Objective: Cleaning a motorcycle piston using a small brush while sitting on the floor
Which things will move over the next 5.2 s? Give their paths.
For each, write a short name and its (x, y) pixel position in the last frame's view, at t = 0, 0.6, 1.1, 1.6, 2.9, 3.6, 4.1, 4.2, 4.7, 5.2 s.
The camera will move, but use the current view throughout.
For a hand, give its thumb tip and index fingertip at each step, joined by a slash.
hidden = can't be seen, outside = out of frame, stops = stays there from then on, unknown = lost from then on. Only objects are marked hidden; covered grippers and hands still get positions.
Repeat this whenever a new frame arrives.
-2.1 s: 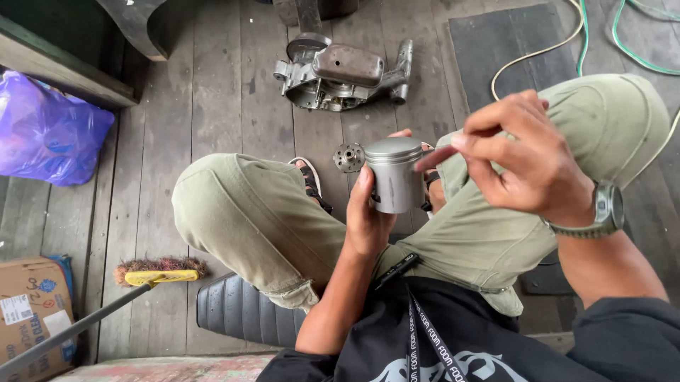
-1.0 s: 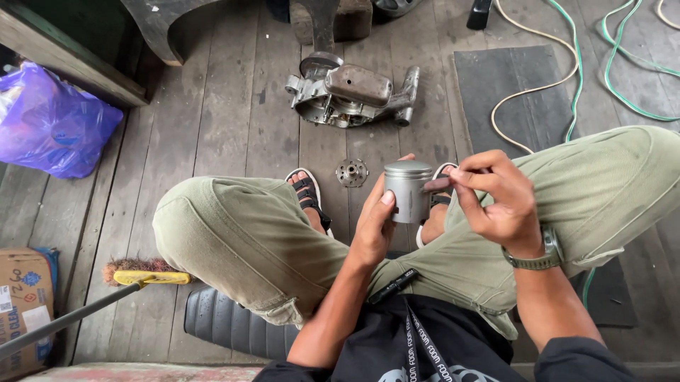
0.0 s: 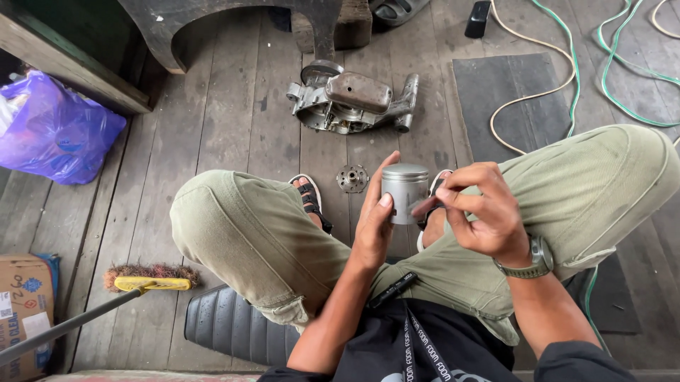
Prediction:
silver metal piston: (405, 194) (403, 191) (404, 193) (402, 195) (426, 204) (419, 189) (414, 187) (413, 186) (405, 171) (406, 175)
small red-handled brush: (439, 198) (446, 185) (439, 194) (437, 195) (462, 200) (460, 180) (449, 192) (450, 189) (427, 186) (443, 175)
left hand: (384, 196)/(390, 155) (382, 195)/(379, 149) (377, 201)/(382, 152) (418, 218)/(392, 152) (409, 216)/(406, 158) (396, 194)/(389, 137) (394, 196)/(390, 140) (392, 192)/(392, 141) (381, 177)/(391, 133) (385, 181)/(392, 135)
right hand: (443, 191)/(435, 195) (454, 180)/(446, 182) (448, 185)/(439, 189) (447, 186)/(438, 192) (474, 200)/(468, 198) (472, 172)/(463, 176) (456, 184)/(447, 179) (457, 181)/(446, 177) (437, 178)/(424, 175) (457, 170)/(442, 163)

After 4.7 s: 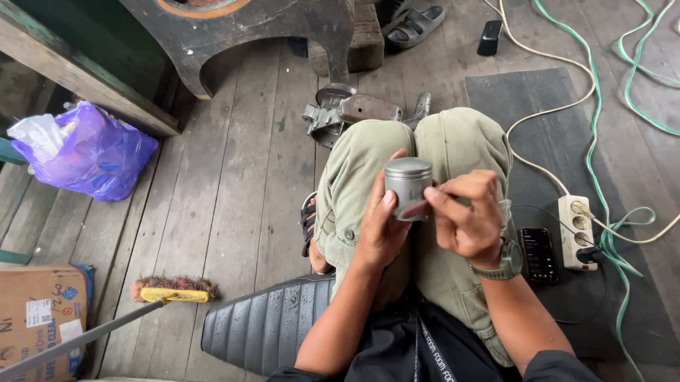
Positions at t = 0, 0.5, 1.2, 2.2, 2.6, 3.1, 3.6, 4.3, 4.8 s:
small red-handled brush: (428, 204) (443, 193) (442, 204) (444, 204) (448, 198) (441, 207) (443, 205) (451, 193) (447, 201)
left hand: (385, 195)/(396, 152) (389, 198)/(397, 155) (388, 201)/(397, 157) (389, 204)/(399, 160) stops
right hand: (438, 196)/(425, 193) (457, 188)/(442, 181) (450, 200)/(438, 190) (456, 199)/(444, 188) (458, 197)/(446, 186) (449, 202)/(438, 193) (453, 202)/(440, 191) (460, 191)/(449, 182) (456, 197)/(445, 188)

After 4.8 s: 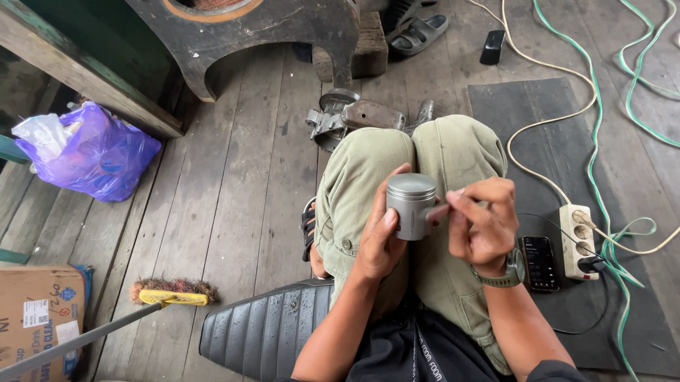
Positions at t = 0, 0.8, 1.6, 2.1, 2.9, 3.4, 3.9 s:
silver metal piston: (411, 207) (422, 210) (498, 212) (482, 212) (475, 207) stops
small red-handled brush: (450, 208) (464, 209) (553, 205) (540, 206) (528, 208) (537, 195) (520, 206)
left hand: (391, 215)/(405, 168) (399, 217)/(410, 169) (481, 218)/(478, 167) (467, 214)/(463, 169) (464, 210)/(462, 169) (458, 211)/(456, 170) (463, 208)/(459, 165)
right hand: (459, 204)/(448, 195) (473, 206)/(461, 194) (555, 200)/(551, 195) (546, 198)/(540, 193) (530, 200)/(525, 196) (540, 192)/(538, 183) (521, 202)/(517, 196)

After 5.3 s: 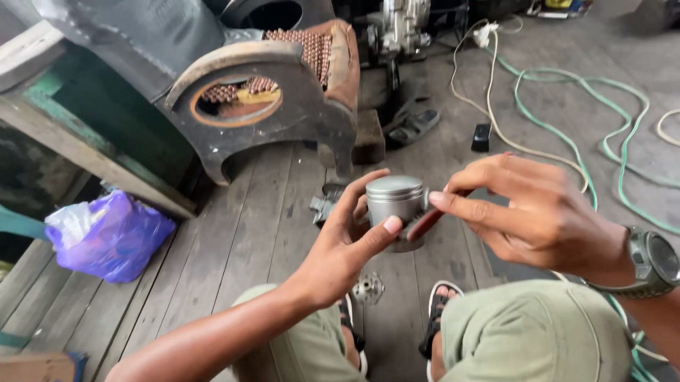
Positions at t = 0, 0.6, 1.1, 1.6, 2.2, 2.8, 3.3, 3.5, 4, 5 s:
silver metal piston: (396, 211) (368, 128) (365, 120) (379, 129) (378, 126) (375, 118) (374, 116) (374, 116) (376, 118) (381, 120)
small red-handled brush: (441, 208) (396, 105) (388, 99) (398, 103) (402, 106) (410, 94) (404, 106) (403, 110) (413, 94) (404, 95)
left hand: (394, 223)/(390, 175) (347, 106)/(369, 109) (348, 100)/(366, 107) (369, 122)/(381, 110) (370, 119)/(380, 105) (369, 115)/(386, 109) (374, 117)/(383, 105) (372, 116)/(384, 105) (372, 116)/(384, 113) (371, 108)/(395, 112)
right hand: (468, 205)/(437, 199) (412, 102)/(391, 94) (398, 100)/(381, 89) (410, 102)/(393, 91) (414, 105)/(397, 94) (419, 94)/(406, 85) (415, 105)/(398, 98) (413, 106)/(399, 96) (416, 96)/(407, 89) (405, 104)/(406, 97)

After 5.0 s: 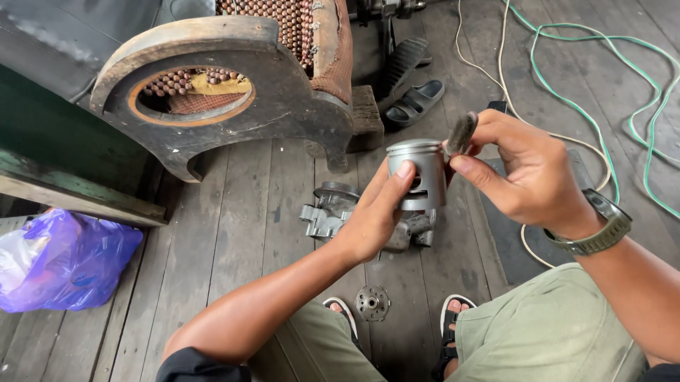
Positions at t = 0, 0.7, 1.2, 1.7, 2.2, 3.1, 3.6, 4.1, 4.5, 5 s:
silver metal piston: (416, 175) (437, 208) outside outside outside outside outside outside stops
small red-handled brush: (456, 146) (485, 180) (567, 365) outside outside outside outside outside stops
left hand: (408, 166)/(432, 157) (427, 204)/(466, 176) outside/(553, 367) outside outside outside outside outside stops
right hand: (457, 159)/(457, 149) (478, 199)/(481, 180) outside/(556, 356) (657, 368)/(646, 357) outside outside outside outside outside outside

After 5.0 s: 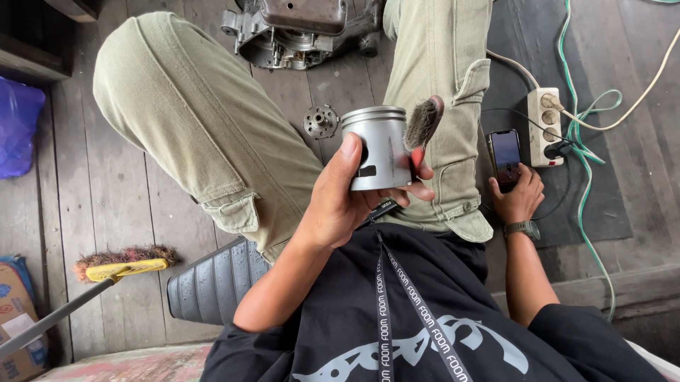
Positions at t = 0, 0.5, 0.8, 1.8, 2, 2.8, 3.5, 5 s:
silver metal piston: (377, 147) (375, 151) (374, 152) (384, 160) (381, 165) (387, 177) stops
small red-handled brush: (420, 147) (418, 150) (417, 152) (518, 154) (540, 153) (495, 168) (503, 180) (511, 189)
left hand: (351, 138)/(420, 158) (351, 142)/(419, 160) (352, 144)/(419, 161) (388, 156)/(400, 150) (375, 163)/(395, 144) (378, 178)/(404, 155) (378, 179)/(402, 156) (374, 175)/(401, 154)
right hand: (493, 180)/(521, 165) (493, 176)/(524, 160) (494, 178)/(525, 163) (500, 159)/(484, 155) (531, 152)/(540, 154) (507, 172)/(504, 149) (515, 184)/(517, 162) (518, 197)/(524, 176)

